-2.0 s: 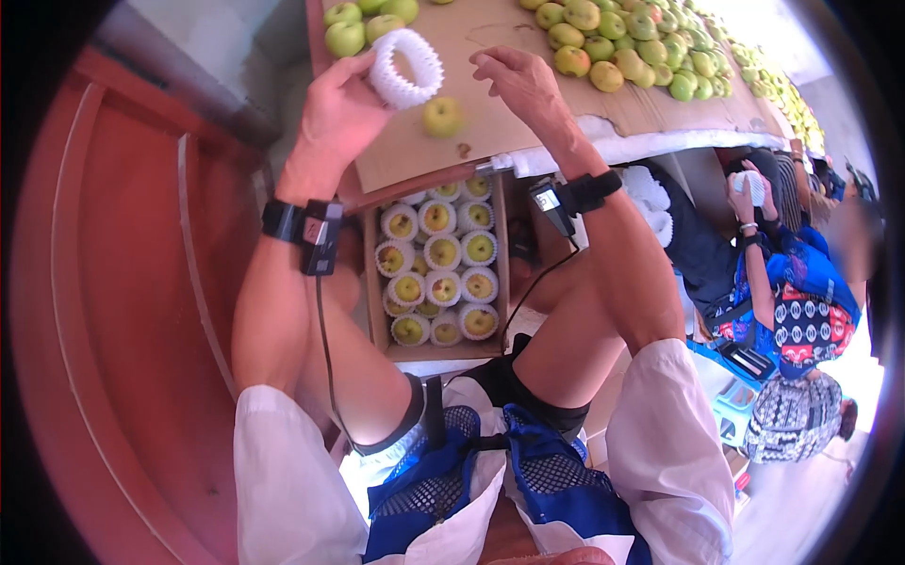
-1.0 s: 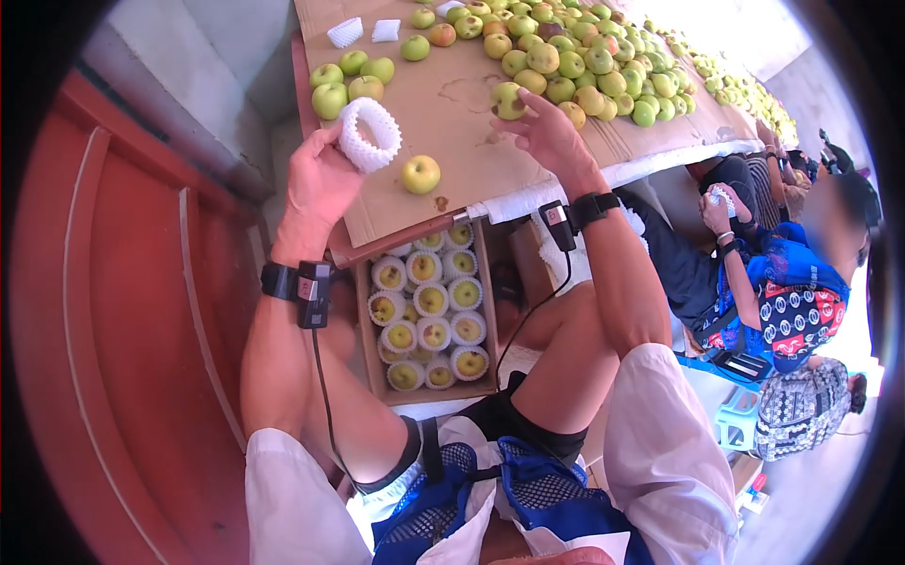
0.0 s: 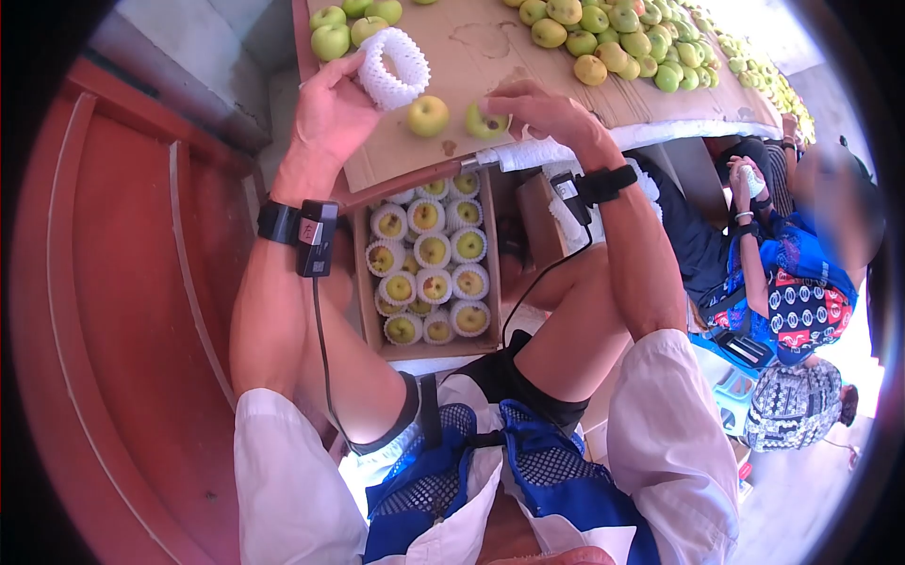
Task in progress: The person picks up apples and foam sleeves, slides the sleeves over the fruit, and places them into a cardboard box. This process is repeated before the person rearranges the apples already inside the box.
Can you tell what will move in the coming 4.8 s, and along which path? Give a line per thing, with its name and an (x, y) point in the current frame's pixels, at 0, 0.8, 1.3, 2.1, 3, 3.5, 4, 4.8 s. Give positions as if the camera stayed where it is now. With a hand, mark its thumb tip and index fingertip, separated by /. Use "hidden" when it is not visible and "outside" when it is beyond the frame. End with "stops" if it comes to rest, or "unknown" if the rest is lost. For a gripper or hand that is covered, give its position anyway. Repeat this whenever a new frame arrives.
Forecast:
white foam net sleeve: (393, 69) (399, 69) (398, 68) (399, 69) (370, 69) (367, 70) (379, 69) (378, 70)
yellow apple with brown blemishes: (590, 69) (592, 68) (584, 63) (487, 19) (487, 19) (487, 19) (470, 22) (530, 17)
yellow-orange apple: (611, 58) (611, 58) (611, 58) (569, 78) (465, 71) (451, 73) stops
left hand: (357, 51)/(376, 34) (362, 51)/(383, 40) (361, 49)/(381, 38) (361, 50)/(383, 36) (334, 55)/(355, 42) (327, 55)/(352, 42) (338, 53)/(364, 41) (340, 51)/(366, 40)
right hand: (486, 105)/(494, 110) (580, 67)/(614, 75) (593, 59)/(582, 68) (593, 70)/(566, 72) (440, 66)/(466, 59) (443, 46)/(467, 54) (471, 31)/(484, 7) (557, 7)/(514, 15)

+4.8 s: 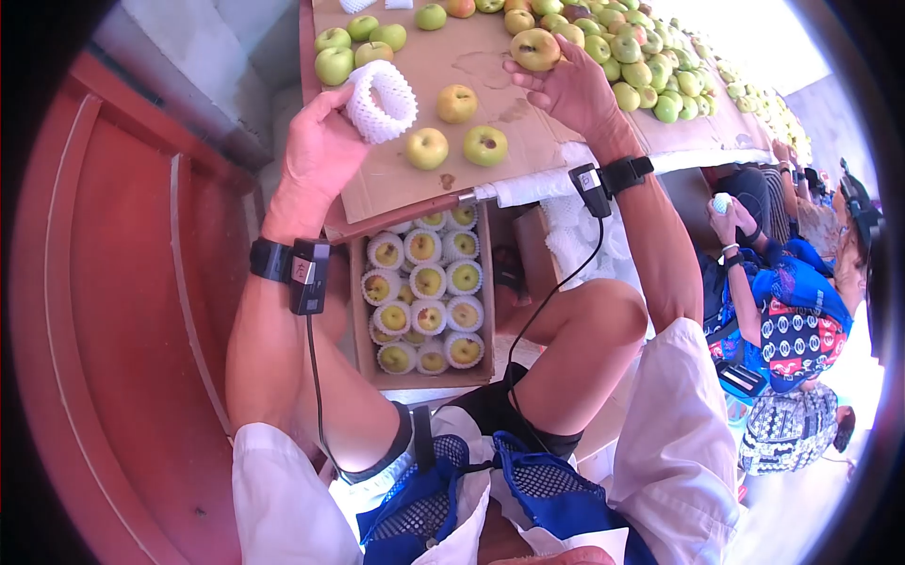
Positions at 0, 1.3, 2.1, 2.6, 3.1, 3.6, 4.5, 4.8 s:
white foam net sleeve: (380, 102) (382, 99) (380, 104) (399, 102) (427, 114) (418, 110) (377, 163) (379, 162)
yellow-green apple: (426, 148) (426, 148) (426, 148) (426, 148) (426, 148) (426, 148) (377, 159) (381, 156)
yellow apple with brown blemishes: (534, 51) (536, 154) (530, 150) stops
left hand: (344, 81)/(370, 69) (341, 82)/(366, 68) (339, 84)/(365, 66) (362, 84)/(382, 64) (387, 84)/(416, 84) (378, 92)/(398, 80) (347, 154)/(358, 155) (347, 155)/(355, 158)
right hand: (561, 39)/(518, 47) (533, 172)/(541, 131) (533, 170)/(540, 122) (523, 117)/(515, 99) (463, 91)/(440, 107) (447, 96)/(436, 103) (390, 145)/(402, 148) (398, 139)/(406, 140)

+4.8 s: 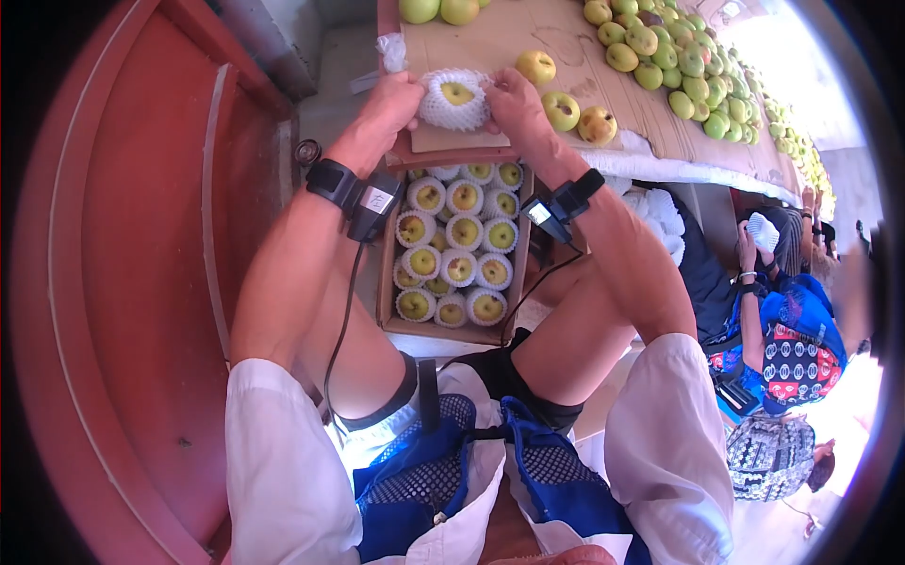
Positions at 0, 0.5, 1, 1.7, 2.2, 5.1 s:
white foam net sleeve: (455, 100) (460, 84) (472, 63) (490, 58) (485, 55) hidden
yellow-green apple: (455, 96) (459, 77) (471, 55) (490, 51) (485, 50) hidden
left hand: (424, 86)/(430, 92) (423, 68)/(436, 71) (433, 52)/(450, 58) (454, 52)/(472, 53) (451, 43)/(463, 49) unknown
right hand: (481, 83)/(485, 87) (488, 61)/(490, 65) (505, 37)/(497, 39) (523, 29)/(513, 27) (524, 22)/(514, 26) unknown

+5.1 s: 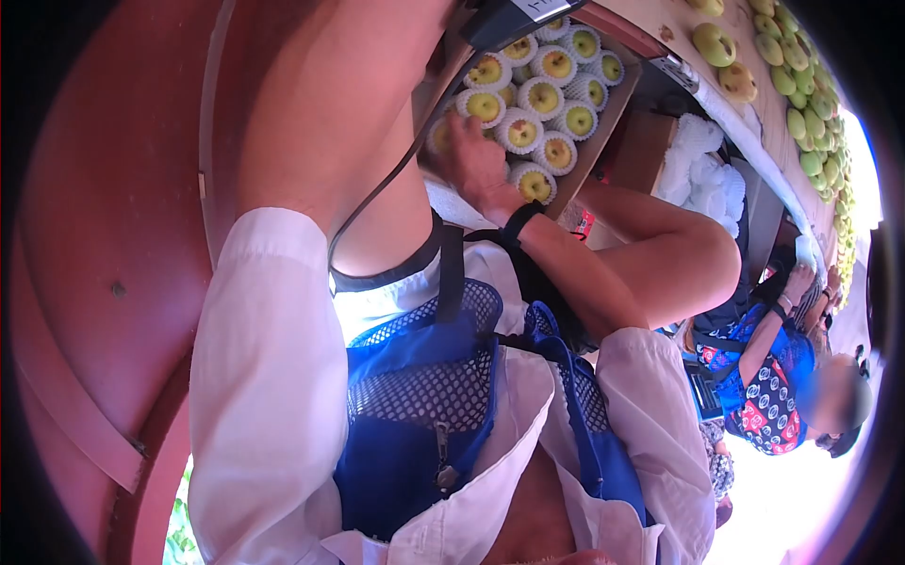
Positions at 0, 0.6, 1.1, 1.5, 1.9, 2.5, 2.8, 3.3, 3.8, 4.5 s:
white foam net sleeve: hidden hidden hidden hidden hidden (730, 232) (727, 235) (763, 239) (810, 147) hidden

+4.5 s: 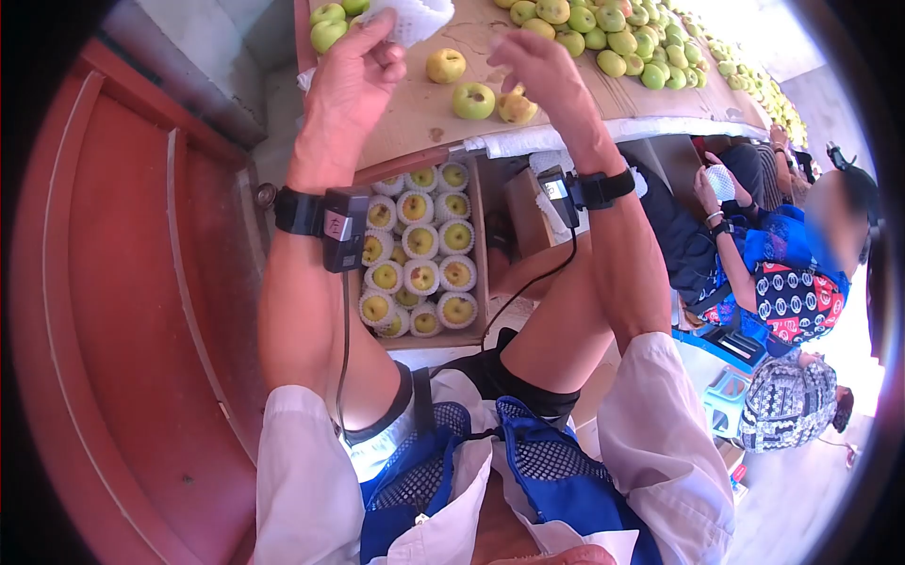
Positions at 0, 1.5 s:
green apple with dark spot: (474, 102) (404, 98)
white foam net sleeve: (413, 17) (301, 54)
left hand: (383, 15)/(387, 11) (265, 45)/(272, 41)
right hand: (489, 48)/(493, 46) (409, 69)/(389, 106)

